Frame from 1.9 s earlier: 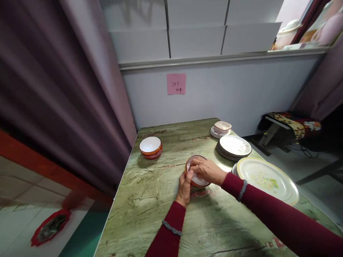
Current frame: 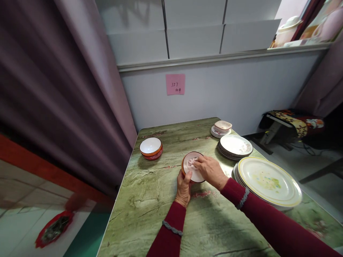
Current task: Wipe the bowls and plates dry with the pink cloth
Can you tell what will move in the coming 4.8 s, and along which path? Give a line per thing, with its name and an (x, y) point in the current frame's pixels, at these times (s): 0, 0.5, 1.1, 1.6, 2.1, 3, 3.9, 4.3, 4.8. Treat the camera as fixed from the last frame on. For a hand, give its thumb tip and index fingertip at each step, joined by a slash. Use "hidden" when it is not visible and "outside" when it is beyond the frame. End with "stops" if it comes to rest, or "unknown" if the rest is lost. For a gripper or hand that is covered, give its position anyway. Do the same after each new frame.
orange bowl with white inside: (194, 167) (200, 176) (200, 177) (203, 178) (205, 180) (195, 172) (196, 173) (193, 169) (192, 168)
pink cloth: (193, 163) (201, 161) (197, 164) (201, 163) (199, 171) (200, 179) (198, 175) (195, 176) (202, 167)
left hand: (192, 171)/(190, 163) (193, 173)/(193, 162) (194, 173)/(194, 162) (195, 175)/(196, 164) (200, 179)/(200, 171) (194, 180)/(185, 166) (198, 177)/(195, 170) (193, 173)/(194, 175) (194, 174)/(195, 175)
right hand: (197, 167)/(195, 168) (209, 152)/(204, 144) (195, 168)/(198, 152) (204, 163)/(199, 153) (200, 167)/(197, 163) (194, 172)/(193, 172) (204, 169)/(194, 164) (197, 164)/(195, 173) (201, 164)/(204, 159)

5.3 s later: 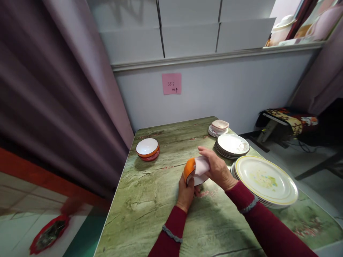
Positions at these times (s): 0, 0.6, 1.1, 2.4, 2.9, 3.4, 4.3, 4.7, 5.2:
orange bowl with white inside: (195, 171) (193, 170) (192, 170) (195, 173) (193, 170) (201, 167) (195, 170) (201, 169) (194, 172)
pink cloth: (201, 168) (198, 165) (198, 163) (198, 165) (195, 175) (211, 163) (196, 175) (210, 164) (197, 169)
left hand: (196, 175)/(195, 172) (194, 179)/(198, 185) (192, 179)/(197, 182) (194, 180)/(195, 175) (192, 175)/(189, 172) (200, 177)/(190, 169) (194, 174)/(195, 174) (204, 182)/(193, 169) (196, 178)/(189, 167)
right hand: (202, 166)/(198, 153) (199, 159)/(203, 154) (199, 159)/(206, 145) (201, 163)/(196, 155) (195, 168)/(196, 175) (210, 163)/(206, 155) (196, 168)/(195, 175) (210, 164)/(207, 157) (205, 168)/(196, 157)

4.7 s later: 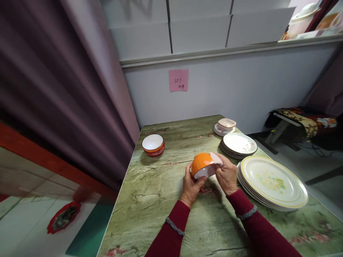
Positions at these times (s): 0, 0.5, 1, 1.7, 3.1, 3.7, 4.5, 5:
orange bowl with white inside: (205, 166) (198, 169) (201, 168) (206, 166) (205, 159) (209, 155) (197, 165) (202, 166)
pink cloth: (214, 161) (201, 166) (208, 172) (210, 163) (207, 156) (213, 161) (212, 150) (198, 164)
left hand: (208, 179)/(197, 165) (199, 174)/(192, 163) (197, 173)/(199, 173) (200, 175)/(198, 163) (204, 169)/(202, 167) (213, 159)/(209, 166) (190, 162)/(193, 161) (197, 161)/(197, 159)
right hand: (214, 162)/(211, 155) (209, 165)/(200, 154) (210, 161)/(207, 156) (221, 163)/(209, 151) (217, 152)/(204, 144) (211, 151)/(210, 159) (217, 142)/(214, 140) (205, 174)/(197, 163)

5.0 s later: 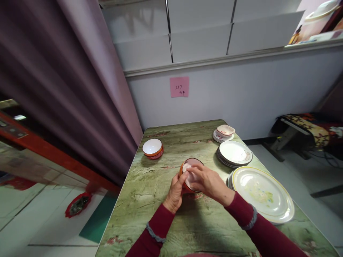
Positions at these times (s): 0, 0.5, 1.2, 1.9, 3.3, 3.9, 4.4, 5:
orange bowl with white inside: (192, 176) (194, 177) (193, 175) (188, 171) (200, 173) (197, 173) (202, 170) (203, 174)
pink cloth: (189, 173) (190, 173) (190, 180) (207, 158) (204, 183) (201, 173) (203, 182) (215, 165)
left hand: (187, 171)/(190, 168) (189, 172)/(193, 170) (191, 171)/(192, 169) (185, 168)/(186, 167) (199, 188)/(192, 164) (197, 176)/(195, 172) (199, 173)/(196, 167) (202, 191)/(194, 162)
right hand: (195, 182)/(188, 172) (193, 174)/(190, 172) (190, 181)/(189, 185) (208, 159)/(206, 156) (202, 165)/(199, 163) (210, 166)/(200, 157) (209, 165)/(203, 165) (214, 166)/(207, 159)

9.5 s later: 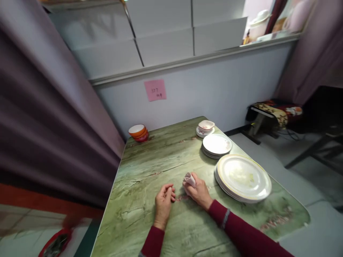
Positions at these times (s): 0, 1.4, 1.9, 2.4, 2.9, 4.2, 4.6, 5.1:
pink cloth: (189, 181) (277, 178) (289, 184) (210, 169) (189, 175) (194, 187) (176, 178) (185, 196)
yellow-rimmed floral plate: (243, 176) (244, 175) (246, 173) (181, 172) (187, 182) (186, 179) stops
left hand: (173, 186)/(173, 185) (224, 177)/(220, 178) (225, 174)/(219, 177) (167, 176)/(173, 168) (174, 178)/(183, 172) (169, 178)/(180, 171) (170, 178)/(181, 172) (170, 177)/(186, 173)
right hand: (185, 182)/(187, 181) (267, 179)/(271, 180) (269, 180)/(273, 179) (203, 175)/(210, 163) (195, 167)/(197, 159) (197, 192)/(191, 186) (180, 182)/(173, 174) (188, 203)/(181, 195)

